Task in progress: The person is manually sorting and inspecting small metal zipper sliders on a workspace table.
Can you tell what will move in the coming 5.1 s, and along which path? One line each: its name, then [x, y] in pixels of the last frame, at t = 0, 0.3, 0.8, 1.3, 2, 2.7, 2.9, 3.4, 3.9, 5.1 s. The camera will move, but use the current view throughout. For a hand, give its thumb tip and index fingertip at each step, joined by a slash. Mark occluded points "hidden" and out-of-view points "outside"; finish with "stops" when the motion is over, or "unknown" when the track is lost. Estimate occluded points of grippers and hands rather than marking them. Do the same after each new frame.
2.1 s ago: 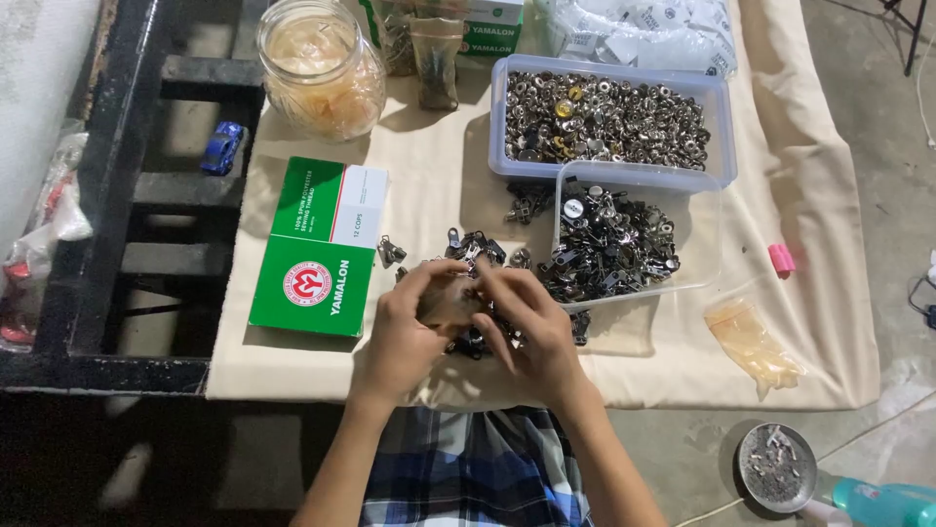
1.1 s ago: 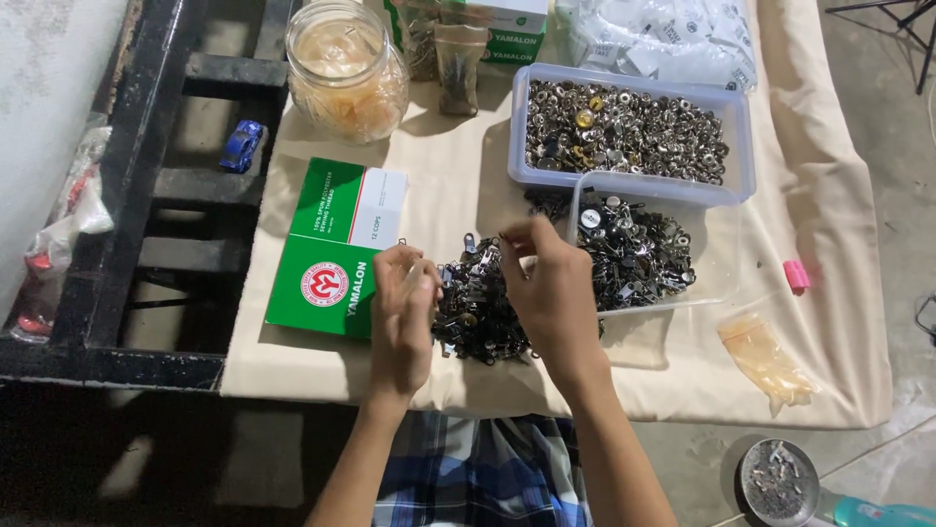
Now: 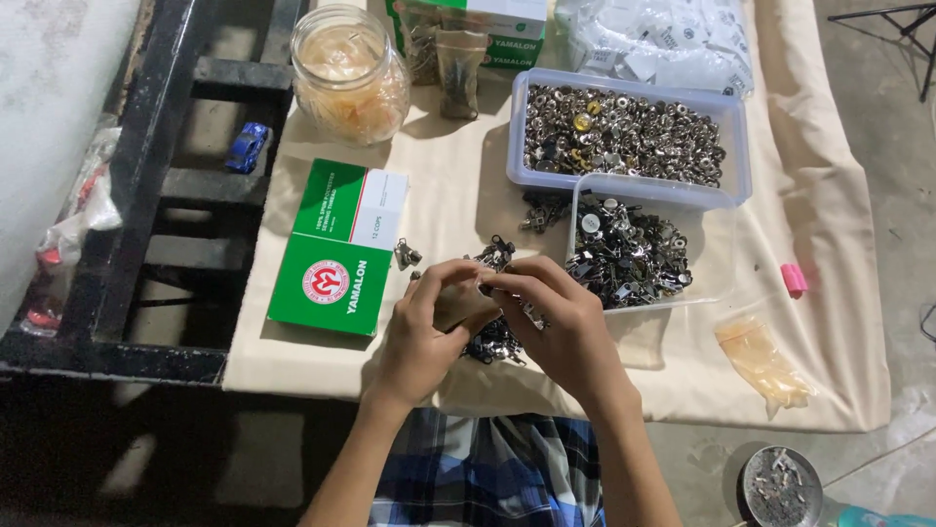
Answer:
small translucent brownish plastic bag: [462, 303] [455, 295] [464, 283] [428, 285] [433, 290] [447, 306] [463, 301] [440, 289] stops
left hand: [500, 316]/[479, 268] [500, 310]/[466, 259] [493, 285]/[462, 240] [421, 264]/[437, 247] [424, 266]/[447, 256] [487, 300]/[481, 272] [485, 303]/[491, 270] [465, 290]/[461, 255] [426, 280]/[450, 247] [422, 270]/[446, 255]
right hand: [499, 291]/[480, 277] [509, 294]/[479, 279] [515, 289]/[499, 262] [489, 337]/[492, 323] [473, 314]/[466, 302] [504, 305]/[500, 291] [525, 307]/[523, 296] [517, 312]/[507, 293] [509, 308]/[506, 293] [485, 361]/[493, 301]

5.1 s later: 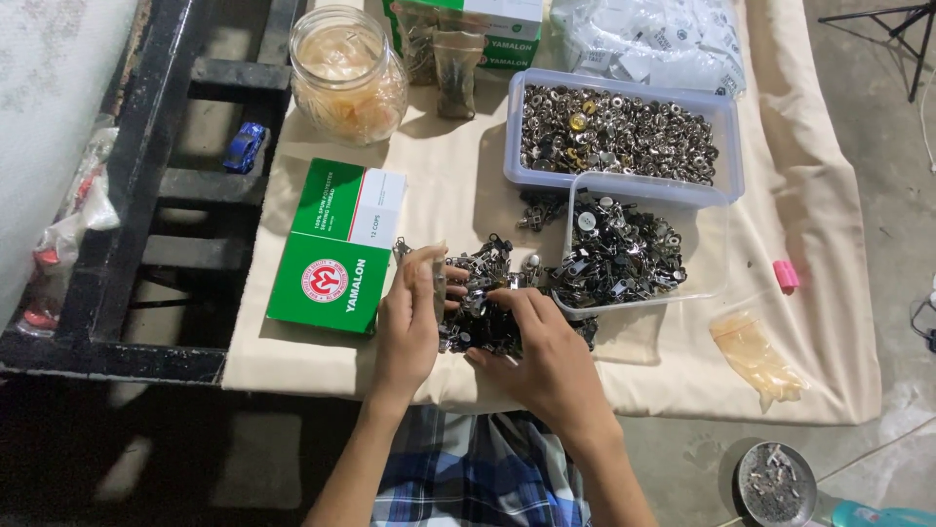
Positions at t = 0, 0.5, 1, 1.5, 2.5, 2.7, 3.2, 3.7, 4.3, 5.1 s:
small translucent brownish plastic bag: [434, 284] [427, 283] [432, 285] [454, 277] [466, 298] [440, 278] [430, 277] [451, 286] [452, 298] [457, 307]
left hand: [422, 267]/[446, 252] [414, 271]/[431, 248] [420, 273]/[433, 246] [442, 283]/[459, 249] [485, 303]/[480, 260] [430, 271]/[439, 244] [413, 270]/[416, 233] [476, 301]/[463, 251] [481, 296]/[476, 267] [488, 304]/[481, 277]
right hand: [486, 357]/[493, 297] [491, 319]/[483, 308] [475, 333]/[479, 315] [513, 305]/[508, 292] [521, 311]/[515, 283] [503, 309]/[506, 284] [500, 312]/[503, 285] [509, 302]/[503, 282] [514, 307]/[508, 291] [504, 307]/[499, 292]

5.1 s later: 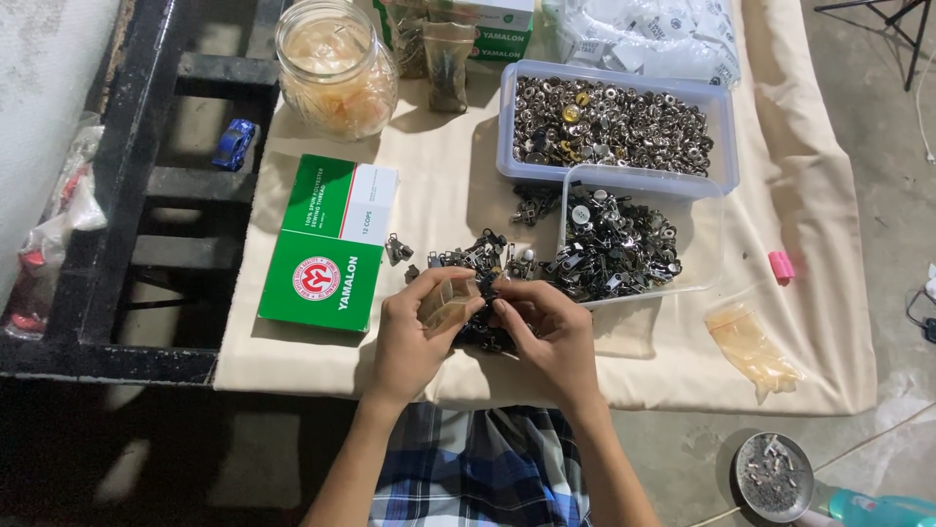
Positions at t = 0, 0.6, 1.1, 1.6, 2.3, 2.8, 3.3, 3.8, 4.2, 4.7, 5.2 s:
small translucent brownish plastic bag: [449, 303] [463, 313] [466, 315] [461, 313] [425, 291] [416, 284] [441, 280] [471, 306] [441, 285] [443, 278] [434, 281]
left hand: [480, 300]/[473, 273] [490, 313]/[493, 285] [488, 320]/[496, 294] [485, 322]/[494, 291] [421, 270]/[434, 251] [429, 280]/[424, 252] [454, 278]/[460, 253] [499, 320]/[494, 265] [452, 276]/[459, 249] [447, 273]/[459, 252] [429, 269]/[450, 252]
right hand: [496, 302]/[491, 287] [538, 304]/[530, 296] [504, 308]/[503, 294] [515, 315]/[516, 283] [534, 304]/[518, 271] [490, 332]/[495, 326] [496, 292]/[495, 277] [522, 290]/[512, 266] [484, 299]/[491, 264] [494, 298]/[487, 282] [499, 297]/[487, 270]

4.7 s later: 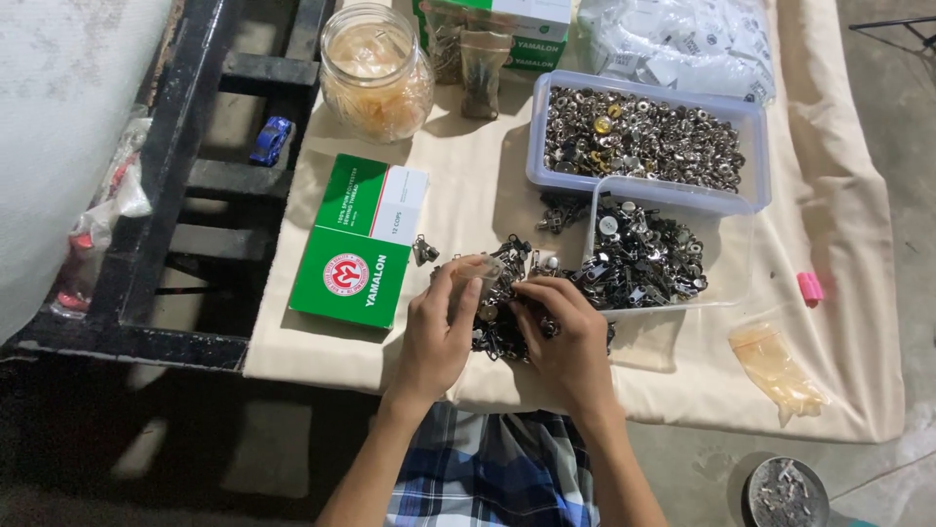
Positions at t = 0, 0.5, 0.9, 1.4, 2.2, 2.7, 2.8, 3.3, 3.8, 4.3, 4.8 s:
small translucent brownish plastic bag: [469, 281] [460, 283] [459, 279] [459, 278] [455, 277] [459, 281] [462, 284] [484, 306] [458, 284] [468, 285] [470, 290]
left hand: [474, 276]/[485, 256] [456, 271]/[477, 255] [452, 269]/[474, 255] [460, 273]/[479, 261] [452, 263]/[474, 263] [475, 276]/[470, 248] [477, 279]/[476, 255] [499, 314]/[510, 278] [462, 270]/[475, 252] [476, 275]/[487, 265] [473, 272]/[491, 259]
right hand: [516, 302]/[511, 286] [523, 302]/[512, 275] [502, 311]/[498, 282] [521, 298]/[507, 287] [500, 319]/[501, 290] [528, 303]/[516, 284] [528, 306]/[516, 286] [515, 304]/[509, 295] [500, 305]/[505, 273] [500, 294]/[502, 277] [507, 299]/[505, 285]

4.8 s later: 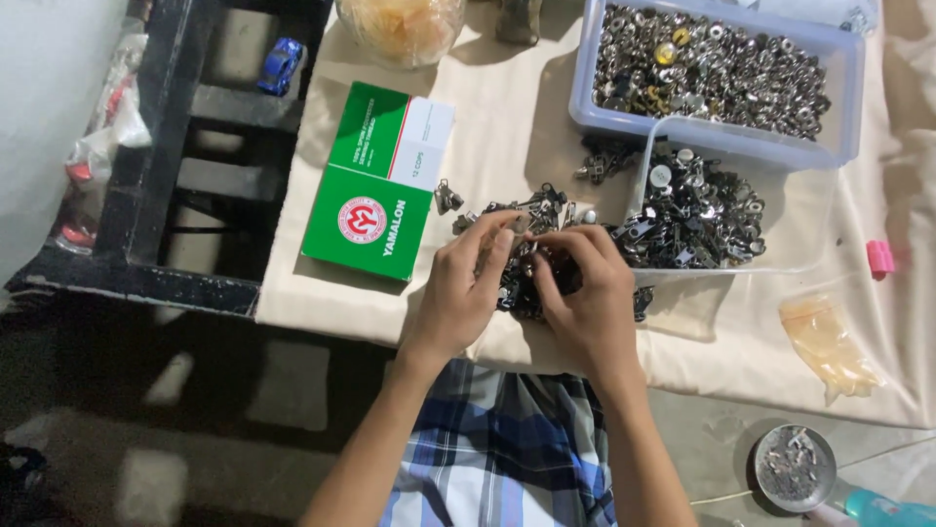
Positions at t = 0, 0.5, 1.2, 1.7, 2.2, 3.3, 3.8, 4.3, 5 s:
small translucent brownish plastic bag: [500, 244] [517, 262] [490, 237] [500, 239] [477, 235] [524, 258] [521, 268] [523, 259] [489, 235]
left hand: [505, 224]/[526, 210] [540, 261]/[545, 231] [493, 223]/[510, 206] [514, 230]/[518, 203] [487, 219]/[498, 199] [540, 255]/[555, 222] [543, 284]/[551, 228] [548, 264]/[554, 236] [496, 235]/[502, 198]
right hand: [539, 256]/[538, 240] [588, 245]/[584, 230] [521, 266]/[533, 229] [549, 253]/[540, 229] [571, 261]/[554, 223] [579, 256]/[585, 243] [580, 258]/[579, 249] [595, 253]/[583, 235] [547, 323]/[552, 282]

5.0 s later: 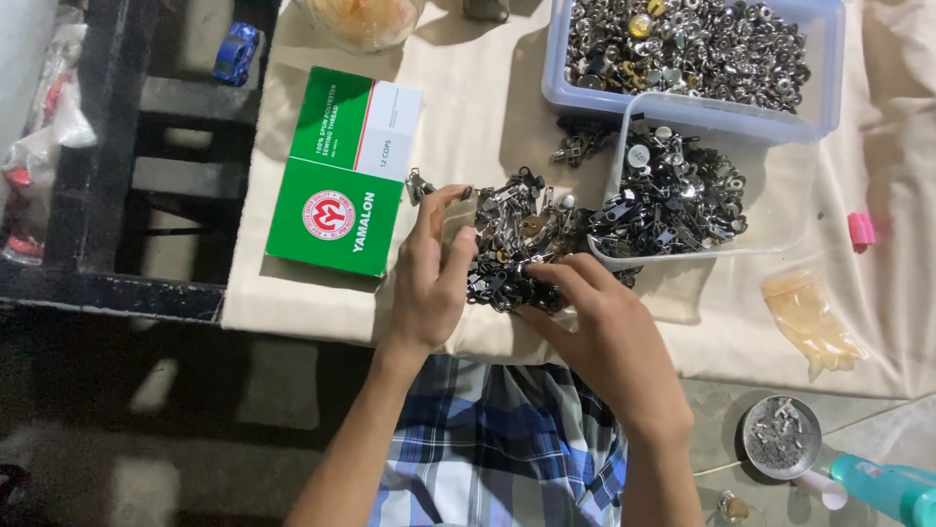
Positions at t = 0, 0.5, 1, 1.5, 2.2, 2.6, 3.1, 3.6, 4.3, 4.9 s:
small translucent brownish plastic bag: [458, 227] [473, 229] [501, 261] [471, 226] [479, 234] [446, 225] [465, 232] [471, 233] [470, 238] [449, 234]
left hand: [464, 227]/[469, 187] [474, 231]/[491, 192] [518, 289]/[523, 220] [476, 223]/[486, 191] [500, 232]/[500, 206] [438, 212]/[450, 179] [471, 227]/[457, 227] [489, 226]/[472, 219] [470, 224]/[488, 203] [443, 205]/[464, 217]
right hand: [523, 315]/[526, 272] [528, 255]/[524, 246] [560, 255]/[559, 246] [546, 248]/[543, 231] [536, 252]/[530, 246] [555, 245]/[546, 236] [547, 262]/[542, 240] [532, 278]/[532, 255] [550, 268]/[545, 238] [497, 292]/[491, 266]

